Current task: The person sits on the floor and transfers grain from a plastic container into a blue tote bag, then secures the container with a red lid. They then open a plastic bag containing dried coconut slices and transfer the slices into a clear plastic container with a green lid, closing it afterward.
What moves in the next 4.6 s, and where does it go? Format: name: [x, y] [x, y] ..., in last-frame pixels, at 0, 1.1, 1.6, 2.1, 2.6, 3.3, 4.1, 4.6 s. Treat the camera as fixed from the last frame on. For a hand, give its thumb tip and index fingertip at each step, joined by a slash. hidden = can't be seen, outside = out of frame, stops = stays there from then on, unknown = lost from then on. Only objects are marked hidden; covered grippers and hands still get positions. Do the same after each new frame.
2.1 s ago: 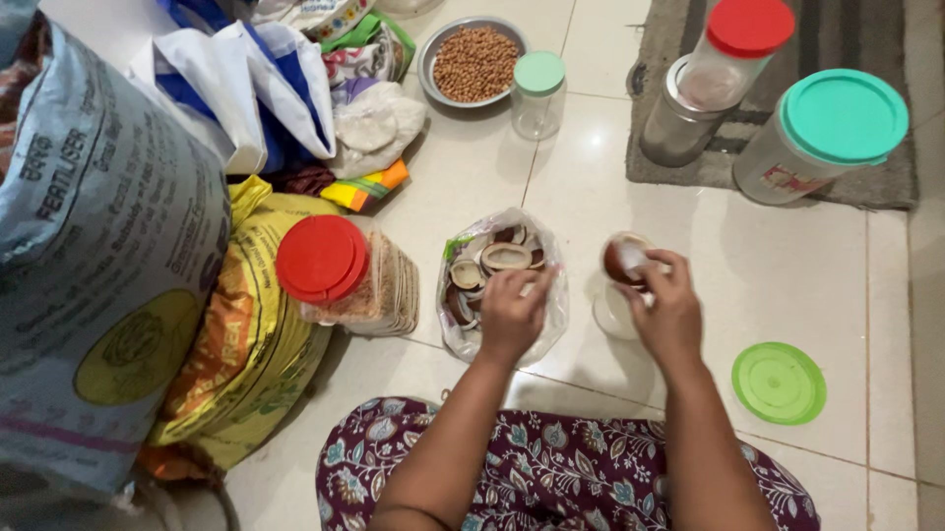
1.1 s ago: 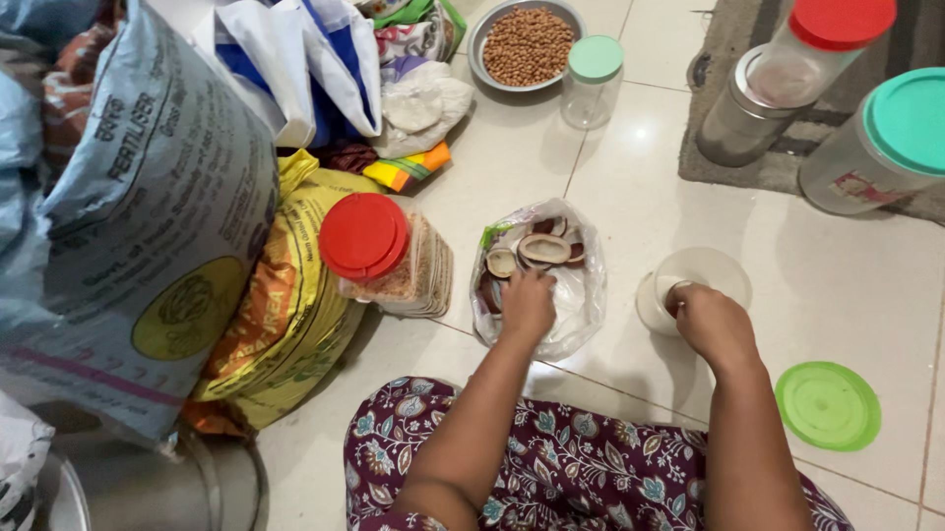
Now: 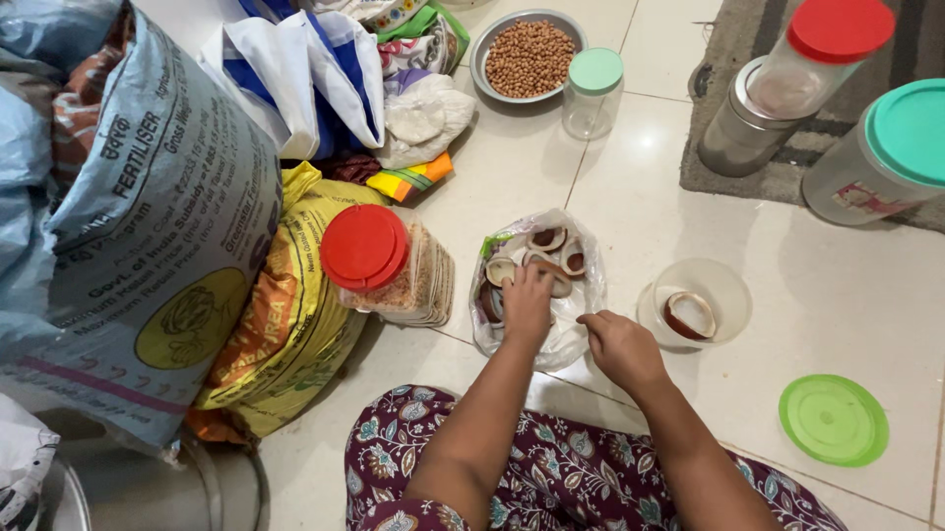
oval dried coconut half: [548, 273] [632, 278] [703, 297] [688, 310] stops
dried coconut slice: hidden [532, 324] [532, 324] [532, 324] [538, 320] [615, 297] [690, 293] [690, 293]
left hand: [542, 299]/[547, 282] [611, 292]/[602, 269] [618, 313]/[615, 295] [527, 307]/[521, 283] [527, 327]/[533, 324] [596, 323]/[608, 298] [544, 309]/[542, 281] [545, 310]/[541, 287]
right hand: [592, 331]/[581, 322] [610, 304]/[622, 275] [701, 305]/[712, 298] [601, 317]/[604, 307] [566, 337]/[568, 326] [617, 316]/[627, 300] [641, 305]/[641, 293] [570, 343]/[573, 334]

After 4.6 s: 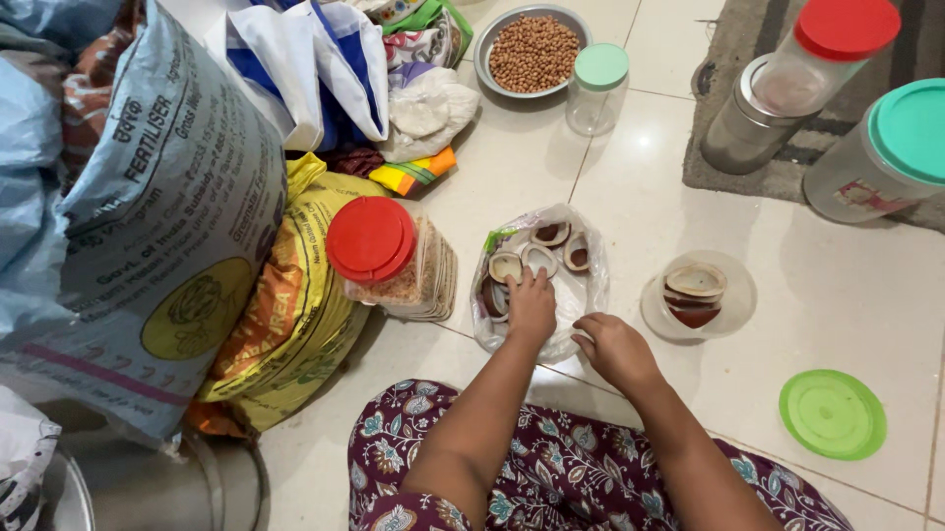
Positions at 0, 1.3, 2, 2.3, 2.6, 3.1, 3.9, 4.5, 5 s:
round dried coconut slice: [539, 261] [685, 288] [702, 278] stops
brown dried coconut slice: [530, 294] [530, 294] [530, 294] [530, 294] [548, 300] [625, 288] [698, 305] [716, 315] [716, 315]
left hand: [549, 305]/[545, 282] [615, 294]/[613, 270] [515, 276]/[517, 271] [525, 303]/[528, 292] [543, 312]/[545, 297] [602, 296]/[610, 278] [625, 316]/[622, 289] [501, 285]/[507, 271] [516, 288]/[515, 275]
right hand: [575, 337]/[578, 329] [676, 291]/[674, 276] [627, 294]/[623, 284] [596, 309]/[593, 302] [596, 313]/[593, 306] [617, 308]/[631, 269] [719, 302]/[696, 285] [588, 328]/[572, 314] [574, 345]/[560, 333]

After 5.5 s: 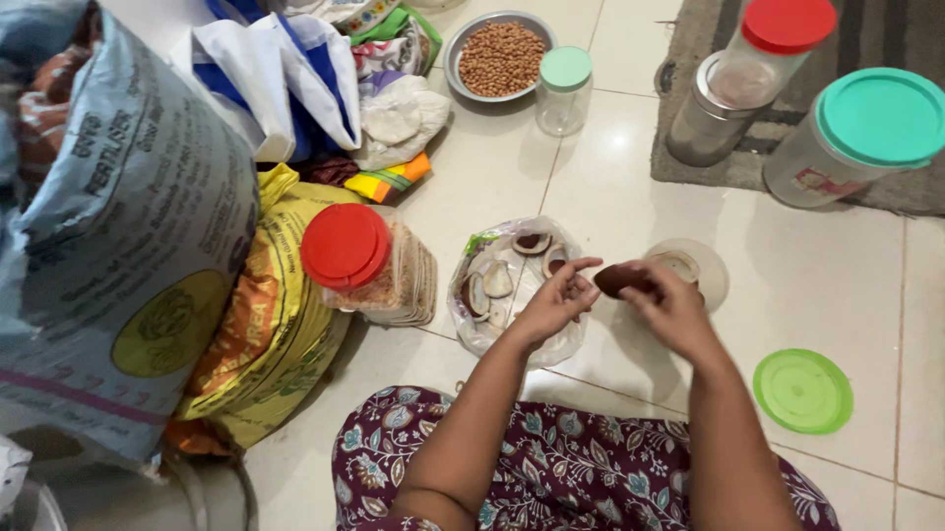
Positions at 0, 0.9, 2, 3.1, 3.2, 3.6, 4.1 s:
dried coconut slice: [620, 279] [655, 280] stops
small pale coconut piece: [498, 279] [498, 279] [512, 255] [667, 261] hidden hidden hidden
dried coconut wedge: [472, 295] [472, 295] [472, 295] [472, 295] [472, 295] [472, 295] [521, 305]
left hand: [597, 295]/[600, 273] [597, 300]/[593, 274] [539, 276]/[538, 256] [547, 263]/[544, 243] [519, 267]/[517, 249] [489, 305]/[437, 294] [494, 300]/[495, 280]
right hand: [624, 293]/[625, 266] [678, 286]/[659, 277] [579, 294]/[582, 268] [671, 261]/[667, 247] [619, 283]/[613, 271] [524, 328]/[516, 315] [545, 317]/[535, 283]

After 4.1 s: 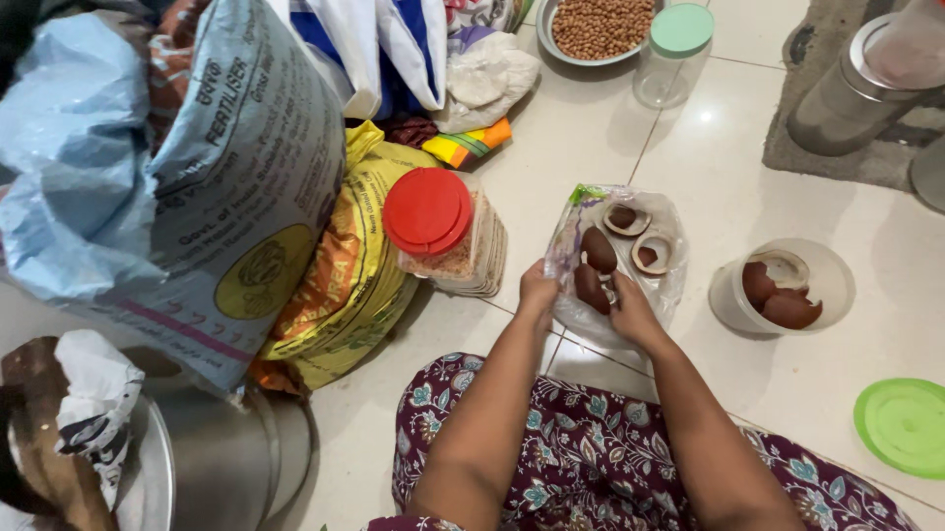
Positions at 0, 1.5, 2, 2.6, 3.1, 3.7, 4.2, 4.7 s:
dried coconut wedge: [592, 288] hidden [650, 281] [842, 274] [830, 271] [798, 281] [790, 273] [789, 273]
left hand: [563, 279]/[568, 258] [581, 300]/[588, 295] [589, 307]/[598, 307] [639, 279]/[641, 266] [628, 276]/[632, 271] [641, 280]/[644, 274] stops
right hand: [614, 304]/[609, 267] [603, 299]/[594, 278] [638, 293]/[643, 290] [831, 284]/[813, 272] [812, 276]/[826, 272] [820, 283]/[812, 281] [816, 277]/[810, 262] [814, 263]/[811, 243]

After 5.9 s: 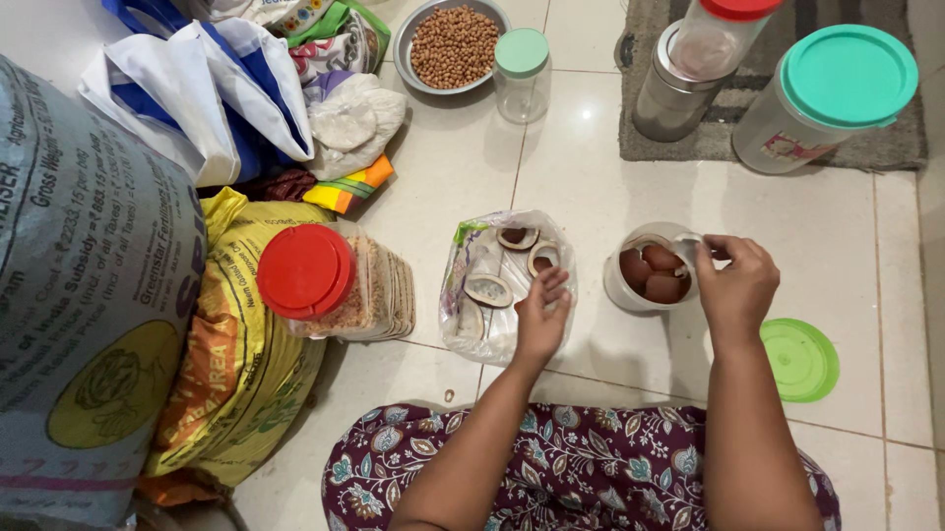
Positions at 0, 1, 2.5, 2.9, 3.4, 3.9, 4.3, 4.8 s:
white round coconut slice: [688, 251] [657, 257] [668, 255] stops
small coconut chip: [542, 263] [542, 263] [540, 265] hidden hidden hidden [599, 271] [643, 269]
small dried coconut cup: [545, 258] [545, 258] [542, 262] [531, 282] [527, 296] [533, 295] [532, 306] [532, 306]
left hand: [569, 293]/[558, 267] [540, 313]/[538, 299] [550, 301]/[544, 267] [526, 296]/[531, 288] [519, 301]/[524, 294] [527, 292]/[531, 288] [590, 281]/[582, 268] [561, 272]/[557, 266]
right hand: [701, 245]/[705, 241] [667, 260]/[668, 252] [628, 270]/[625, 257] [636, 264]/[631, 252] [659, 258]/[653, 246] [649, 262]/[645, 249] [614, 281]/[610, 263] [648, 275]/[651, 261]

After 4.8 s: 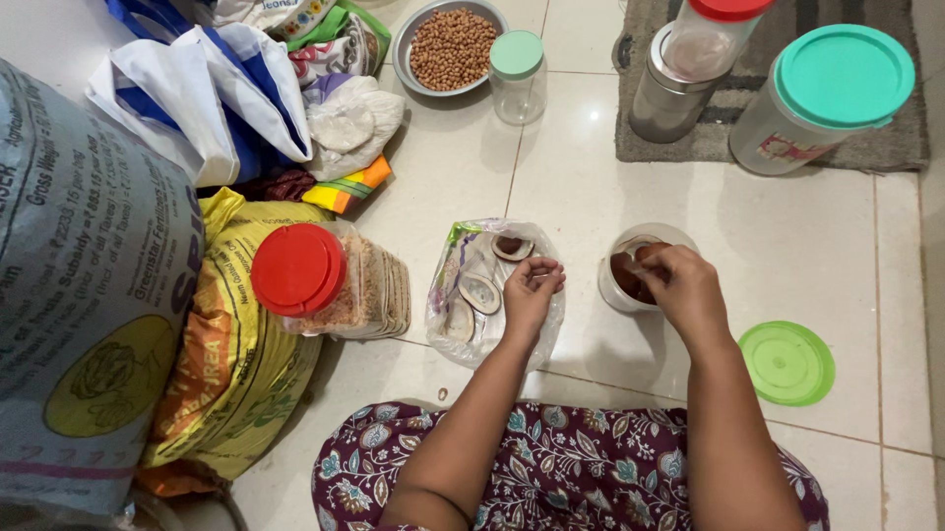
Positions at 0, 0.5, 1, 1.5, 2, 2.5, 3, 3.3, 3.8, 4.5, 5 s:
small dark brown coconut piece: [509, 245] [509, 245] [519, 249] [528, 256] [644, 260] [648, 265] [618, 262] [592, 291] [592, 291] [592, 291] hidden
long dried coconut slice: [458, 320] [458, 320] [458, 320] [458, 320] [458, 320] [458, 320] [458, 320] [458, 320] [458, 320] [509, 285] [600, 308]
left hand: [559, 272]/[555, 266] [533, 271]/[518, 236] [531, 260]/[508, 252] [537, 264]/[519, 261] [601, 316]/[595, 284] [580, 293]/[571, 266] [523, 300]/[529, 276] [537, 327]/[541, 313] [520, 310]/[526, 302] [510, 307]/[508, 290] [583, 304]/[577, 279]
right hand: [644, 275]/[647, 261] [639, 267]/[640, 255] [634, 266]/[638, 253] [631, 274]/[630, 256] [652, 257]/[668, 240] [642, 265]/[656, 246] [632, 264]/[635, 248] [620, 283]/[625, 272] [582, 309]/[586, 299] [635, 284]/[628, 267] [632, 300]/[628, 278]

